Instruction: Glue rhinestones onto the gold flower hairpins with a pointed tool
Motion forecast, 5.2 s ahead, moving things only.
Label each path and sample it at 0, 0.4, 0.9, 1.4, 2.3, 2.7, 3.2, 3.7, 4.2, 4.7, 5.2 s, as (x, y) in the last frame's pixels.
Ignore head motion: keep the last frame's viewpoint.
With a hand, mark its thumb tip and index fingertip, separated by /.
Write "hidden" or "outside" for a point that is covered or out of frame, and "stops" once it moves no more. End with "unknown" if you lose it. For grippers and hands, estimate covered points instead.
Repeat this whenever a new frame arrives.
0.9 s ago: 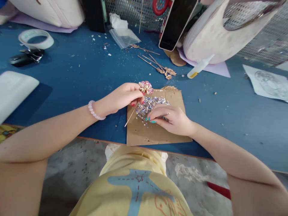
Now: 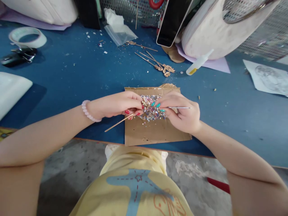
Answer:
gold flower hairpin with pink rhinestones: (140, 109) (140, 110) (140, 110) (139, 110) (140, 110) (142, 98) (141, 90) (142, 91) stops
pointed metal tweezers: (171, 108) (169, 110) (169, 111) (169, 110) (171, 108) (175, 100) (176, 98) (177, 103) (173, 110) stops
left hand: (142, 109)/(140, 114) (142, 112)/(139, 115) (143, 111)/(140, 115) (142, 112)/(140, 116) (142, 110)/(139, 116) (144, 101)/(140, 105) (143, 90)/(138, 97) (145, 89)/(137, 96) (145, 98)/(149, 96) (144, 99)/(148, 97) (142, 99)/(144, 98)
right hand: (162, 107)/(156, 109) (160, 108)/(154, 111) (159, 109)/(154, 112) (160, 109)/(154, 112) (161, 108)/(155, 110) (167, 102)/(163, 100) (168, 102)/(163, 100) (171, 103)/(167, 105) (170, 111)/(167, 115) (171, 112)/(167, 116) (171, 113)/(168, 117)

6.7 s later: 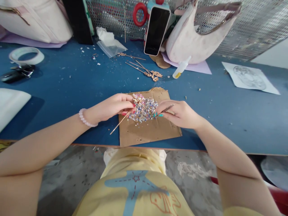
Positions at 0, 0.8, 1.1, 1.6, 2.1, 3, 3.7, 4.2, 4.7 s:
gold flower hairpin with pink rhinestones: (135, 103) (136, 104) (136, 104) (136, 104) (136, 104) (137, 104) (137, 104) (137, 104) (137, 109)
pointed metal tweezers: (164, 110) (158, 120) (159, 120) (157, 124) stops
right hand: (160, 112)/(158, 117) (154, 122)/(153, 126) (155, 121)/(153, 125) (154, 124)/(152, 128) (154, 124)/(153, 128) (154, 123)/(152, 126) (153, 125)/(152, 128) stops

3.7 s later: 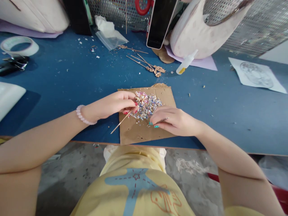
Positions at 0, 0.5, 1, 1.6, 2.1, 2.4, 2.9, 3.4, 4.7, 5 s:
gold flower hairpin with pink rhinestones: (138, 101) (138, 101) (138, 105) (138, 106) (138, 106) (138, 106) (138, 106) (138, 107) (138, 110) (138, 110)
pointed metal tweezers: (159, 121) (158, 122) (159, 122) (157, 121) (157, 122) (157, 122) (157, 123) (157, 123) (157, 126) (156, 129)
left hand: (136, 106)/(133, 112) (137, 106)/(134, 112) (137, 109)/(134, 115) (137, 109)/(135, 116) (138, 109)/(135, 115) (138, 109)/(135, 117) (138, 110)/(135, 117) (138, 111)/(134, 117) (138, 114)/(135, 119) (137, 114)/(135, 119)
right hand: (155, 123)/(153, 126) (154, 123)/(153, 128) (155, 123)/(154, 128) (152, 123)/(150, 126) (151, 124)/(149, 128) (152, 125)/(150, 128) (153, 126)/(151, 129) (152, 127)/(150, 129) (151, 128)/(150, 131) (151, 129)/(149, 134)

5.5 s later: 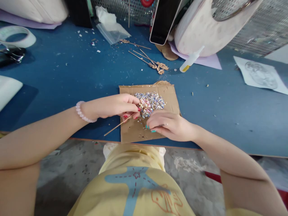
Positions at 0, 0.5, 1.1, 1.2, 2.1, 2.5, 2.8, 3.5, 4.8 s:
gold flower hairpin with pink rhinestones: (140, 107) (140, 108) (141, 114) (141, 117) (147, 110) (145, 99) (144, 97) (142, 90) outside
pointed metal tweezers: (158, 126) (156, 128) (169, 120) (173, 117) (187, 112) (182, 112) (173, 112) (164, 111) (166, 114)
left hand: (140, 112)/(136, 118) (140, 112)/(136, 119) (140, 120)/(139, 121) (138, 123)/(138, 125) (145, 116)/(147, 120) (143, 106)/(144, 108) (141, 103)/(143, 105) (141, 89)/(138, 100) outside
right hand: (152, 127)/(150, 132) (152, 129)/(150, 133) (164, 124)/(160, 126) (166, 122)/(162, 124) (174, 113)/(171, 115) (170, 114)/(166, 116) (164, 112)/(161, 116) (159, 109)/(154, 113) (164, 114)/(160, 117)

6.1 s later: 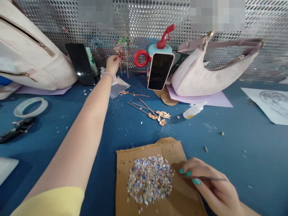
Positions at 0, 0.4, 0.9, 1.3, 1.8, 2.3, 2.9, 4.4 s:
left hand: (124, 56)/(125, 61) (121, 53)/(123, 58) (131, 63)/(130, 68) (130, 62)/(131, 67) (132, 64)/(131, 66) (133, 63)/(131, 68) (131, 65)/(130, 70) (128, 71)/(134, 85)

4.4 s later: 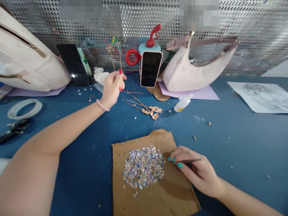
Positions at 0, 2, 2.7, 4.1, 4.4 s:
pointed metal tweezers: (185, 161) (163, 197) (148, 173) (175, 129) (173, 127)
cardboard sheet with rhinestones: (149, 172) (149, 172) (148, 162) (149, 154) (149, 154)
left hand: (120, 69)/(126, 83) (130, 103)/(132, 99) (111, 90)/(116, 89) (105, 90)/(109, 88) (108, 92)/(111, 90)
right hand: (180, 161)/(175, 163) (165, 208)/(159, 201) (150, 211)/(149, 195) (175, 133)/(172, 117) (172, 132)/(165, 119)

